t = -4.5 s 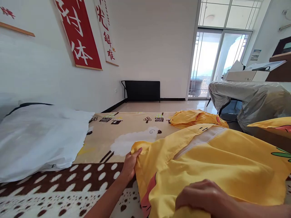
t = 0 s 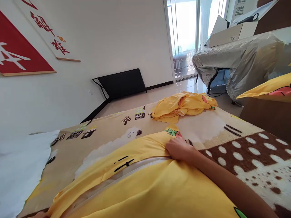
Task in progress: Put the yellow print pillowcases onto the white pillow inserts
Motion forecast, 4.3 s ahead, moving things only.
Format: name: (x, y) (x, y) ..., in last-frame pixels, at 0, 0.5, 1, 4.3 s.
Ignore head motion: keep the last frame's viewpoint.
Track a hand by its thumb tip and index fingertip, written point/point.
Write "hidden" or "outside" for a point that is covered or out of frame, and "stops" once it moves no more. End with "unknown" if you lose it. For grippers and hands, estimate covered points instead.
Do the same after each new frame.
yellow print pillowcase: (150, 185) (133, 181) (119, 168) (127, 176)
white pillow insert: (125, 173) (119, 177) (115, 187) (95, 206)
right hand: (176, 151)/(173, 152) (155, 155)/(153, 156) (154, 161)/(157, 163) (175, 135)/(170, 132)

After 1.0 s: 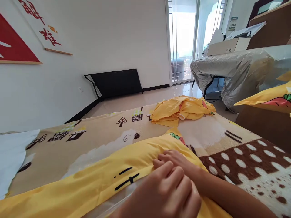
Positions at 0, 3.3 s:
yellow print pillowcase: (118, 179) (126, 187)
white pillow insert: (114, 202) outside
left hand: (184, 186)/(184, 189) (164, 153)/(166, 157)
right hand: (158, 169)/(161, 172) (180, 139)/(173, 136)

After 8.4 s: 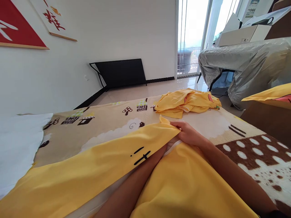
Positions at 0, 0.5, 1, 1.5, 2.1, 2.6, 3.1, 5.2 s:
yellow print pillowcase: (127, 167) (127, 167) (128, 165) (128, 165) (130, 167) (134, 164) (154, 159) hidden
white pillow insert: (100, 200) (100, 201) (103, 200) (104, 199) (108, 197) (119, 195) (133, 193) hidden
right hand: (176, 134)/(168, 134) (173, 137)/(172, 139) (179, 123)/(180, 124) (178, 124)/(179, 124) (178, 124)/(179, 124) (177, 119)/(178, 122) (186, 112)/(181, 109) (175, 127)/(167, 122)

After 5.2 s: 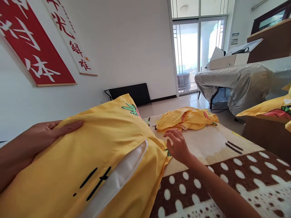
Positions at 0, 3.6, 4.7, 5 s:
yellow print pillowcase: hidden (107, 168) (104, 173) (104, 173)
white pillow insert: hidden (124, 197) (119, 200) (119, 201)
right hand: (169, 145)/(163, 141) (180, 156)/(176, 152) (177, 155)/(174, 155) (173, 151)/(171, 151)

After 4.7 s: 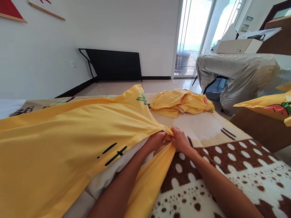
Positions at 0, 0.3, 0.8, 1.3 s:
left hand: (165, 140)/(168, 141) (163, 141)/(168, 139) (162, 137)/(168, 134) (167, 143)/(166, 144)
right hand: (173, 137)/(170, 136) (170, 132)/(168, 133) (173, 138)/(169, 133) (172, 136)/(171, 135)

